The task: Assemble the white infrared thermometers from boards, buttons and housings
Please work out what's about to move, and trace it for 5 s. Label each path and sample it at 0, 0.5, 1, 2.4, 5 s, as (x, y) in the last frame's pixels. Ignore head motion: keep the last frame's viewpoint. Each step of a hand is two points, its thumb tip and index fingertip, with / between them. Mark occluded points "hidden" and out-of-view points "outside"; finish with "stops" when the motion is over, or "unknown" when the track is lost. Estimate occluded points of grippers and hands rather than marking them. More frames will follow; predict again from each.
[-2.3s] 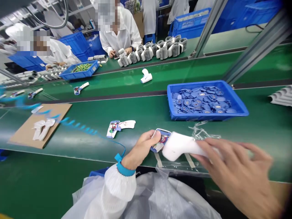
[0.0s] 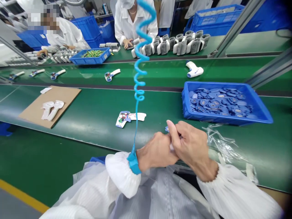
thermometer body with circuit board: (172, 146) (173, 137) (152, 135) (171, 137) (153, 66)
left hand: (178, 147)/(179, 145) (181, 144)/(176, 136) (156, 137)/(161, 136) (164, 119)/(159, 131) unknown
right hand: (167, 120)/(177, 137) (175, 115)/(176, 132) unknown

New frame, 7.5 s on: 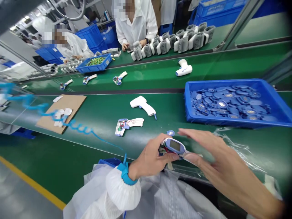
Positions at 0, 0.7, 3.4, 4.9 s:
assembled white thermometer: (143, 105) (137, 103) (99, 103) (102, 110)
thermometer body with circuit board: (177, 148) (122, 120) (93, 133) (90, 131)
left hand: (181, 156)/(176, 147) (122, 122)/(117, 117) (83, 136)/(77, 133) (85, 124)/(79, 123)
right hand: (185, 151)/(179, 133) (144, 112)/(146, 108) (98, 101)/(103, 105) (108, 107)/(108, 103)

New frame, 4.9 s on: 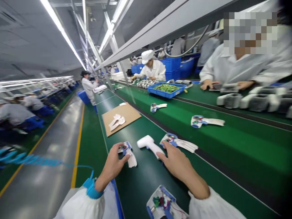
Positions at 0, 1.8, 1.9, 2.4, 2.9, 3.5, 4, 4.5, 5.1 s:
assembled white thermometer: (151, 145) (148, 145) (148, 145) (148, 145) (148, 145) (149, 147) (149, 142) (151, 154) (125, 129)
thermometer body with circuit board: (128, 153) (128, 151) (128, 151) (128, 151) (131, 159) (99, 194) (109, 173) (123, 138) (123, 138)
thermometer body with circuit board: (206, 122) hidden hidden hidden outside stops
thermometer body with circuit board: (158, 107) outside outside (197, 179) stops
left hand: (129, 153)/(125, 145) (205, 202)/(214, 191) outside/(204, 210) (158, 171)/(161, 160) (118, 162)/(117, 151) (80, 187)/(57, 185) (93, 169)/(82, 163) (123, 159)/(123, 140) (136, 144)/(138, 134)

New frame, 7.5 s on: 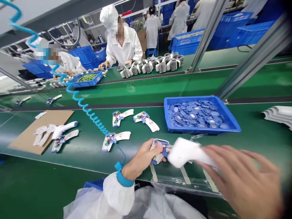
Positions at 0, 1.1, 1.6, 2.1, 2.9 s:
thermometer body with circuit board: (161, 150) (150, 153) (154, 150) (153, 150) (150, 141)
white housing cover: (192, 153) hidden (156, 150) (154, 150) hidden
left hand: (165, 143)/(165, 148) (156, 158)/(157, 151) (160, 156)/(158, 148) (159, 156)/(153, 153) (156, 139)/(153, 140)
right hand: (197, 162)/(191, 152) (148, 132)/(155, 148) (155, 128)/(158, 144) (156, 126)/(159, 139) (172, 123)/(171, 121)

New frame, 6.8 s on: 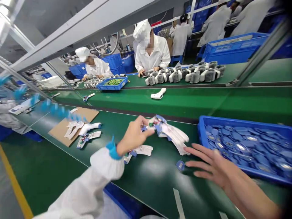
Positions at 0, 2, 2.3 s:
thermometer body with circuit board: (167, 131) outside outside
left hand: (151, 129)/(146, 125) (217, 196)/(208, 191) (211, 188)/(208, 188)

